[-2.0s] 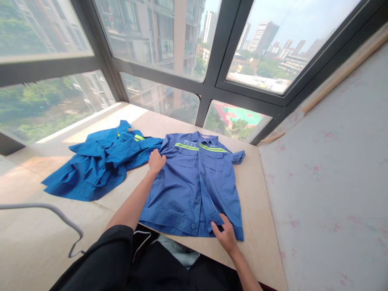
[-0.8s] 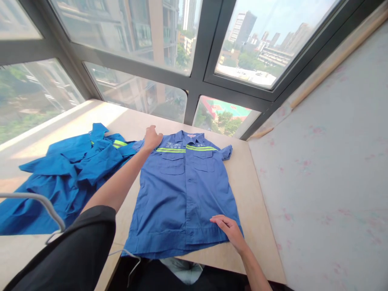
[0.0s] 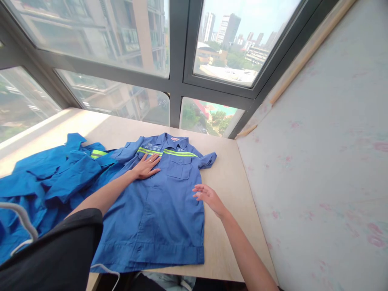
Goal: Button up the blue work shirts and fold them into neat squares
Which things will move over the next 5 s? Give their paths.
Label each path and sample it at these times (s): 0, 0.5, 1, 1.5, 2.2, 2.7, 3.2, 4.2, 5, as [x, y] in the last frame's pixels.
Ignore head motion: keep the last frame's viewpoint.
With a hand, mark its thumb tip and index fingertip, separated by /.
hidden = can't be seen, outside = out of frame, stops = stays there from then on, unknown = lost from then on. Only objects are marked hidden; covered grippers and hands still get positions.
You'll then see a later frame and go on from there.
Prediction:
right hand: [196, 194]/[195, 188] [206, 158]/[211, 160] [224, 168]/[225, 168] [214, 165]/[211, 153] [218, 160]/[215, 157] [219, 171]/[217, 163] [213, 182]/[212, 160] [224, 169]/[225, 169] [226, 147]/[226, 149]

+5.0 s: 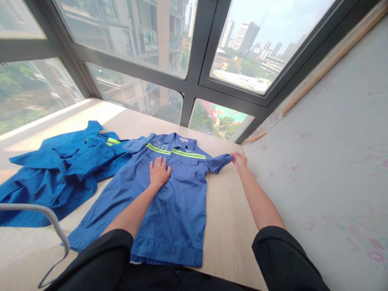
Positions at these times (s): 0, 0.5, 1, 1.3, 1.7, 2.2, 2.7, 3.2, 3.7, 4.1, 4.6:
periwinkle-blue work shirt with neon stripes: [165, 189] [164, 188] [165, 187] [165, 189] [166, 190] [167, 192] [167, 190] [168, 185] [166, 187] [171, 187] [176, 187]
right hand: [232, 151]/[232, 152] [215, 173]/[218, 174] [229, 175]/[231, 175] [213, 165]/[210, 160] [206, 161]/[208, 161] [210, 154]/[209, 155] [207, 149]/[210, 147] [178, 206]/[179, 192] [193, 216]/[195, 202] [200, 204]/[203, 192] [201, 204]/[207, 193]

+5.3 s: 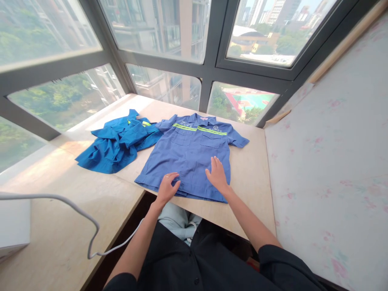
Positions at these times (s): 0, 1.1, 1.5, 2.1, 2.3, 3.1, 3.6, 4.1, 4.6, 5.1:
left hand: [179, 180]/[180, 175] [184, 186]/[178, 184] [188, 185]/[186, 180] [187, 184]/[188, 181] [188, 184]/[188, 180] [189, 187]/[191, 180] [188, 187]/[190, 179] [188, 185]/[189, 179] [186, 180]/[189, 177] [190, 184]/[188, 178]
right hand: [207, 169]/[211, 158] [192, 185]/[190, 185] [198, 179]/[196, 179] [191, 180]/[190, 185] [191, 180]/[192, 185] [194, 184]/[190, 184] stops

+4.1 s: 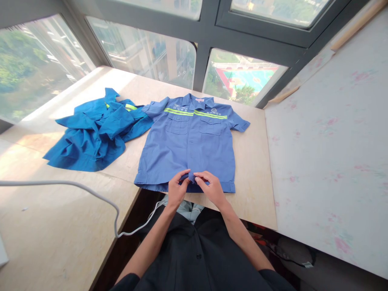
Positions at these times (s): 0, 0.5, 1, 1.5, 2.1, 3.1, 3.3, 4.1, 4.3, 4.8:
left hand: [190, 178]/[190, 171] [188, 173]/[190, 169] [192, 177]/[189, 170] [189, 178]/[191, 171] [189, 178]/[192, 171] [192, 181]/[188, 178] stops

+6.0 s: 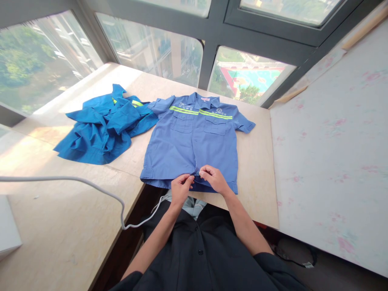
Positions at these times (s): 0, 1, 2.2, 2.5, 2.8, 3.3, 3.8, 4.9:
left hand: [194, 176]/[194, 178] [180, 178]/[177, 182] [142, 175]/[139, 184] [143, 180]/[139, 190] [176, 170]/[175, 171] [185, 167]/[190, 158] [193, 167]/[193, 161] [194, 160]/[197, 160]
right hand: [200, 172]/[201, 176] [215, 175]/[216, 166] [219, 178]/[220, 168] [219, 178]/[220, 168] [219, 177]/[220, 168] [199, 166]/[187, 154] [201, 161]/[197, 165] [201, 160]/[197, 164]

